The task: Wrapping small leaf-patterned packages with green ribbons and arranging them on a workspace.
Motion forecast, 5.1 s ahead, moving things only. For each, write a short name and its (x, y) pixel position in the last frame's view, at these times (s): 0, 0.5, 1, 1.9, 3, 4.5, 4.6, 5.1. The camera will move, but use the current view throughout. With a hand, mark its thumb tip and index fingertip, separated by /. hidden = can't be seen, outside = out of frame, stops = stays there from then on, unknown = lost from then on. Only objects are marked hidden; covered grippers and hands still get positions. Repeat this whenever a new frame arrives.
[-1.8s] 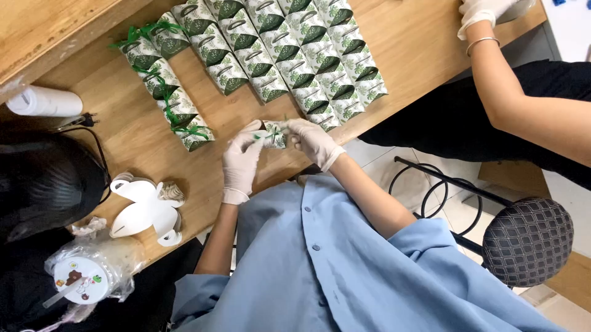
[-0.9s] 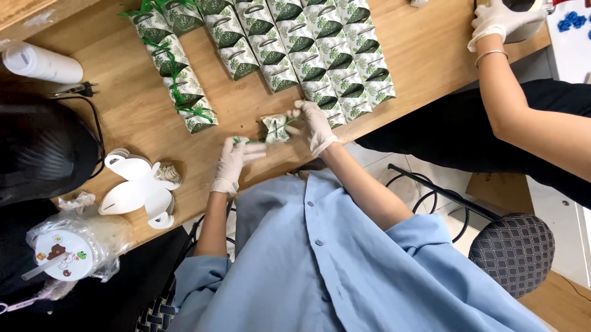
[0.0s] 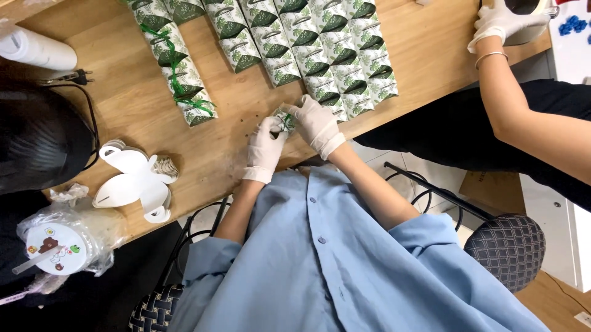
small leaf-patterned box: (283, 121) (285, 125) (281, 118) (283, 114) (287, 126) (285, 112) (285, 112) (300, 104)
green ribbon: (286, 120) (288, 123) (283, 124) (290, 121) (289, 130) (286, 123) (286, 122) (294, 108)
left hand: (287, 132)/(279, 122) (281, 133)/(279, 133) (278, 123)/(279, 115) (281, 115)/(285, 110) (286, 133)/(288, 130) (280, 114)/(281, 110) (281, 115)/(282, 109) (289, 110)/(281, 99)
right hand: (296, 120)/(284, 105) (298, 124)/(292, 112) (294, 121)/(291, 115) (295, 113)/(295, 112) (294, 127)/(285, 115) (293, 114)/(295, 106) (294, 116)/(294, 107) (299, 116)/(300, 87)

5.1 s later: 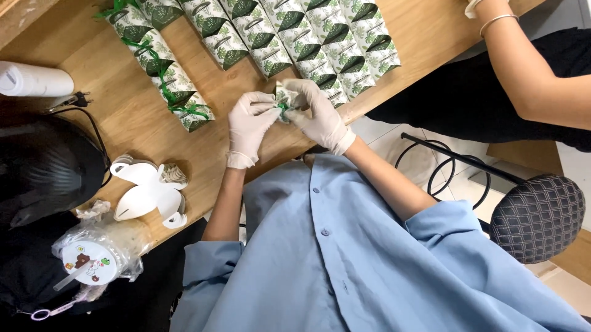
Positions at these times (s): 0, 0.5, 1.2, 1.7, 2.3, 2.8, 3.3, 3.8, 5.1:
small leaf-patterned box: (288, 101) (286, 109) (283, 126) (274, 124) (269, 129) (195, 60) hidden hidden (165, 13)
green ribbon: (282, 107) (284, 108) (280, 115) (275, 124) (267, 130) (191, 60) hidden hidden (155, 4)
left hand: (278, 110)/(269, 99) (273, 106)/(263, 102) (273, 115)/(267, 109) (263, 127)/(257, 126) (283, 150)/(251, 112) (206, 84)/(181, 40) (188, 52)/(165, 27) (190, 54)/(165, 34) outside
right hand: (287, 116)/(284, 85) (279, 125)/(275, 90) (283, 112)/(282, 112) (290, 122)/(294, 122) (291, 133)/(293, 110) (304, 141)/(303, 126) (305, 140)/(305, 129) (302, 144)/(303, 131) outside

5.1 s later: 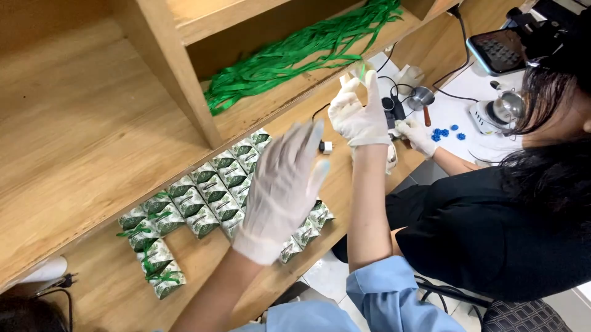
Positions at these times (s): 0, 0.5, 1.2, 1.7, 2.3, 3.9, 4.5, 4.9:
small leaf-patterned box: (235, 224) (235, 224) (235, 224) (235, 224) (235, 224) (235, 224) (249, 218) (257, 246)
green ribbon: (363, 70) (369, 45) (411, 10) (469, 148) (340, 262) (290, 266) (298, 276) (282, 262)
left hand: (323, 165)/(316, 123) (348, 64)/(331, 4) (338, 45)/(317, 3) (395, 200)/(392, 183) (307, 234)/(324, 229) outside (257, 224)/(252, 217) (251, 245)/(249, 240)
right hand: (374, 73)/(345, 74) (388, 60)/(384, 54) outside outside (398, 257)/(389, 258) (298, 269)/(288, 261) (305, 274)/(300, 267) (287, 261)/(285, 258)

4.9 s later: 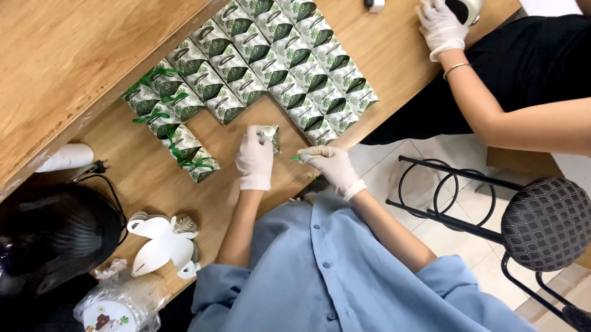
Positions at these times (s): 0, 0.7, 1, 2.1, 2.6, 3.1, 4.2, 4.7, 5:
small leaf-patterned box: (267, 139) (265, 159) (266, 158) (262, 163) (258, 162) (261, 158) (263, 160) (262, 172) (257, 175)
green ribbon: (297, 159) (275, 154) (269, 158) (271, 161) (273, 157) (267, 161) (262, 156) (256, 161) (253, 171)
left hand: (261, 138)/(258, 132) (261, 175)/(254, 162) (268, 170)/(261, 159) (214, 174)/(216, 173) (267, 161)/(263, 146) (273, 162)/(270, 151) (253, 150)/(261, 144) (265, 179)/(267, 170) (262, 186)/(263, 176)
right hand: (304, 158)/(301, 154) (278, 154)/(275, 153) (275, 156)/(272, 154) (304, 156)/(297, 146) (286, 156)/(277, 145) (272, 163)/(269, 154) (279, 155)/(279, 157) (272, 159)/(265, 157) (264, 168)/(260, 169)

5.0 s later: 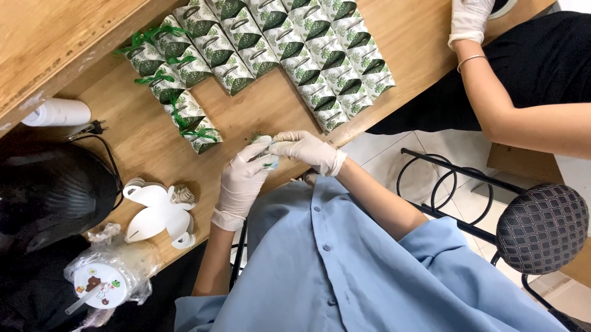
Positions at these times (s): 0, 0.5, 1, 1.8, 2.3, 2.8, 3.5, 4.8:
small leaf-patterned box: (268, 154) (269, 133) (271, 149) (265, 149) (275, 141) (275, 148) (274, 142) (276, 150)
green ribbon: (263, 150) (259, 150) (264, 155) (269, 150) (274, 145) (272, 141) (278, 134) (271, 159)
left hand: (272, 166)/(274, 156) (229, 169)/(230, 165) (230, 172)/(224, 166) (269, 163)/(263, 161) (267, 146)/(269, 138) (270, 141)/(260, 135) (268, 136)/(268, 131) (266, 158)/(269, 150)
right hand: (274, 149)/(269, 150) (301, 113)/(301, 117) (304, 128)/(304, 127) (281, 150)/(269, 135) (285, 149)/(283, 144) (282, 137)/(277, 131) (287, 132)/(281, 115) (282, 142)/(270, 133)

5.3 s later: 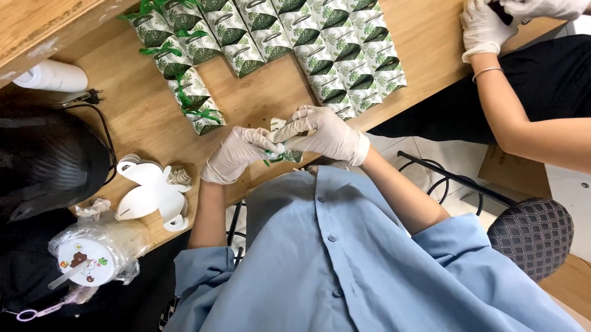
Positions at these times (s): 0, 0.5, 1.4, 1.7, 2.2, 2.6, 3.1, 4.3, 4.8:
small leaf-patterned box: (285, 143) (286, 146) (278, 127) (279, 135) (276, 117) (290, 120) (289, 125) (276, 130) (276, 131)
green ribbon: (274, 156) (284, 144) (278, 126) (278, 124) (269, 140) (281, 122) (276, 124) (267, 117) (272, 120)
left hand: (273, 155)/(277, 148) (277, 140)/(283, 136) (279, 127)/(272, 122) (273, 125)/(272, 122) (273, 123)/(273, 118) (277, 126)/(273, 117) (278, 123)/(265, 115) (269, 116)/(258, 101) (269, 117)/(259, 109)
right hand: (288, 149)/(277, 137) (291, 132)/(288, 129) (285, 121)/(284, 120) (287, 125)/(284, 118) (293, 126)/(290, 121) (281, 138)/(276, 96) (281, 133)/(276, 114) (280, 117)/(276, 108) (279, 120)/(275, 115)

